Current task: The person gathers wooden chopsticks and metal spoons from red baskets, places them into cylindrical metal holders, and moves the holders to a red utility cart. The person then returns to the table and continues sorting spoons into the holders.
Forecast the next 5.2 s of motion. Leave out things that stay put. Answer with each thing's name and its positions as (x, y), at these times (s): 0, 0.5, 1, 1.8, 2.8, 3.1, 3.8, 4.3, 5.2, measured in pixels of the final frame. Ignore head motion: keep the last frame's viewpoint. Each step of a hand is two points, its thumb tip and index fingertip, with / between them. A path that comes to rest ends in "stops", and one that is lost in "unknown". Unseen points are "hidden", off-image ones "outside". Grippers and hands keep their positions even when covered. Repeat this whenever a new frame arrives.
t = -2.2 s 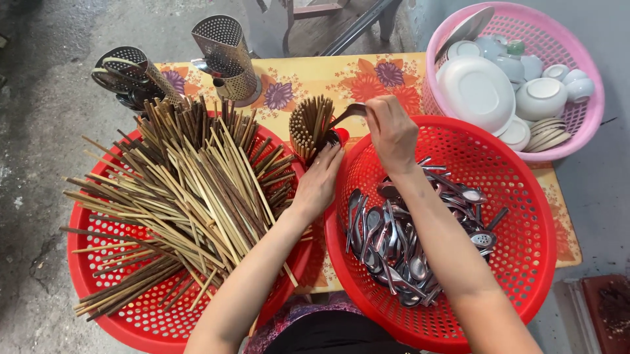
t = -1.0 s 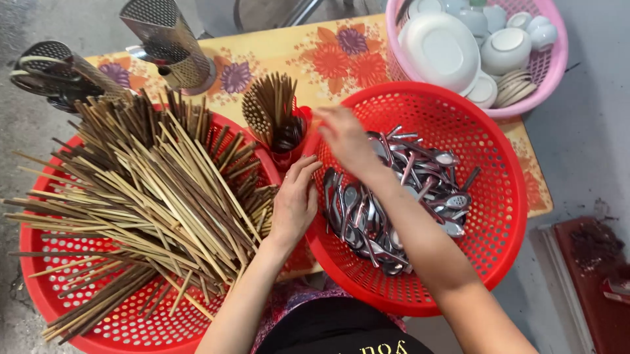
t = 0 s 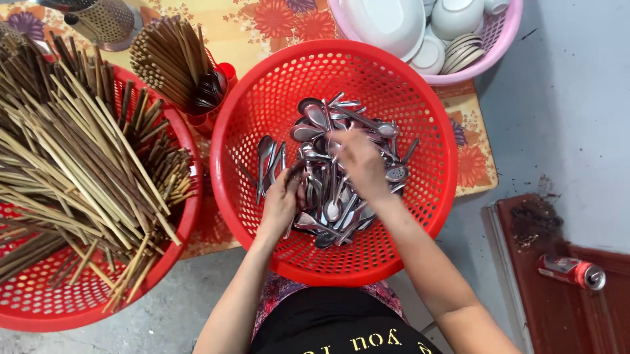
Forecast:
stack of metal spoons: (293, 182) (274, 197) (276, 196) (292, 193) (286, 190) (271, 199) stops
left hand: (298, 176)/(308, 175) (278, 182)/(283, 178) (281, 181)/(281, 177) (300, 175)/(291, 173) (274, 171)/(292, 169) (259, 178)/(268, 183) (262, 184)/(275, 184) (261, 181)/(268, 184) (260, 179)/(272, 178)
right hand: (331, 149)/(327, 140) (359, 143)/(358, 128) (317, 199)/(306, 189) (325, 178)/(322, 166) (284, 189)/(277, 174) (312, 169)/(305, 159) (318, 174)/(315, 167) (327, 204)/(326, 202) (328, 174)/(328, 170)

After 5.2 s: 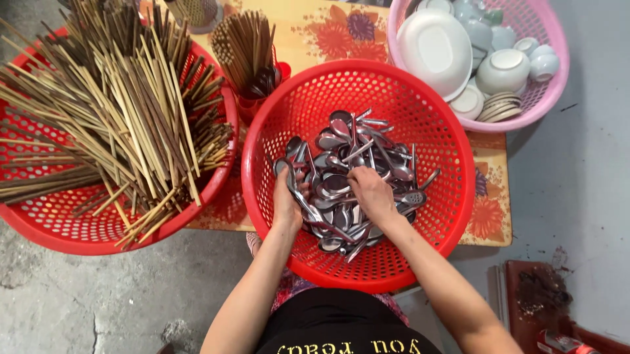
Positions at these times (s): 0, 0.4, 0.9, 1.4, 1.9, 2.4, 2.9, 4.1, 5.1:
red plastic utensil holder: (259, 91) (259, 91) (259, 91) (259, 91) (259, 91) (260, 90) (267, 89) (264, 77) outside
stack of metal spoons: (294, 187) (306, 183) (300, 127) (258, 60) (253, 73) (250, 77) hidden hidden outside
upright bundle of wooden chopsticks: (243, 45) (243, 45) (243, 45) (243, 45) (243, 45) (250, 44) (260, 36) (262, 28) outside
left hand: (286, 166)/(296, 171) (302, 167)/(301, 165) (283, 146)/(283, 139) (244, 74)/(248, 71) (208, 89)/(206, 78) (235, 90)/(209, 47) (248, 80)/(237, 38) (167, 149)/(164, 125) (172, 114)/(164, 90)
right hand: (348, 181)/(349, 177) (311, 181)/(319, 172) (299, 128)/(298, 118) (265, 63)/(266, 55) (242, 98)/(249, 81) (271, 51)/(280, 52) (269, 68)/(279, 15) (265, 55)/(262, 48) outside

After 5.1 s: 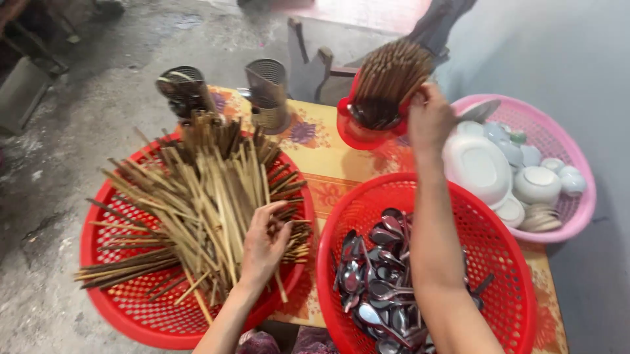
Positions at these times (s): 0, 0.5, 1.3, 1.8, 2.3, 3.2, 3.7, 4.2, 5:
red plastic utensil holder: (372, 118) (84, 275) outside outside hidden hidden hidden hidden hidden
stack of metal spoons: (374, 111) (36, 281) outside outside hidden hidden hidden hidden hidden
upright bundle of wooden chopsticks: (394, 74) outside outside hidden hidden hidden hidden hidden hidden
left hand: (289, 222)/(285, 202) outside/(40, 268) outside outside unknown
right hand: (417, 96)/(415, 89) (2, 215)/(9, 215) outside unknown

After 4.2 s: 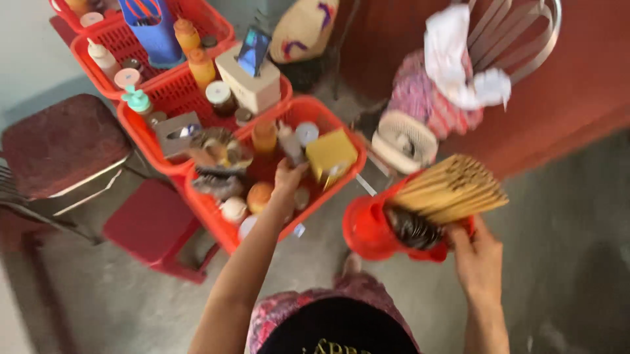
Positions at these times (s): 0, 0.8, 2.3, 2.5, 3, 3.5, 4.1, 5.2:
red plastic utensil holder: (399, 228) (328, 134) (296, 168) (297, 164) (294, 167) (294, 167) (294, 167) hidden
stack of metal spoons: (413, 227) (336, 109) (304, 144) (306, 142) (312, 121) hidden hidden hidden
upright bundle of wooden chopsticks: (453, 189) (332, 66) (282, 138) (285, 132) (290, 110) (285, 123) (283, 126) hidden
white-capped squeeze bottle: (289, 145) (300, 156) (323, 160) (323, 159) (322, 166) (322, 166) (322, 166) hidden
left hand: (307, 163)/(297, 160) (317, 154)/(292, 156) (330, 153)/(314, 155) (331, 153)/(311, 155) (341, 167)/(310, 160) (326, 200)/(300, 180) (305, 151)/(270, 142) outside
right hand: (454, 225)/(452, 229) (352, 79)/(345, 73) (303, 126)/(290, 119) (306, 126)/(291, 119) (302, 128)/(265, 91) (274, 128)/(270, 128) (296, 116)/(282, 107) outside

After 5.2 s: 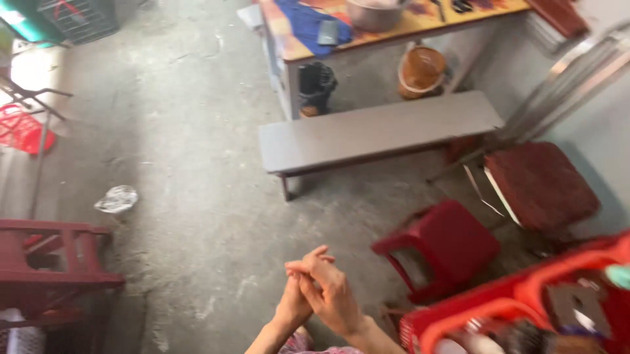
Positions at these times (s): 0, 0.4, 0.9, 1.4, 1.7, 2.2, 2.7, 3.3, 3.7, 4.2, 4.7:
left hand: (327, 281)/(324, 253) (216, 152)/(215, 136) (132, 56)/(128, 47) outside outside outside outside outside outside outside outside
right hand: (301, 275)/(289, 268) (209, 128)/(201, 125) outside outside outside outside outside outside outside outside (236, 7)/(236, 7)

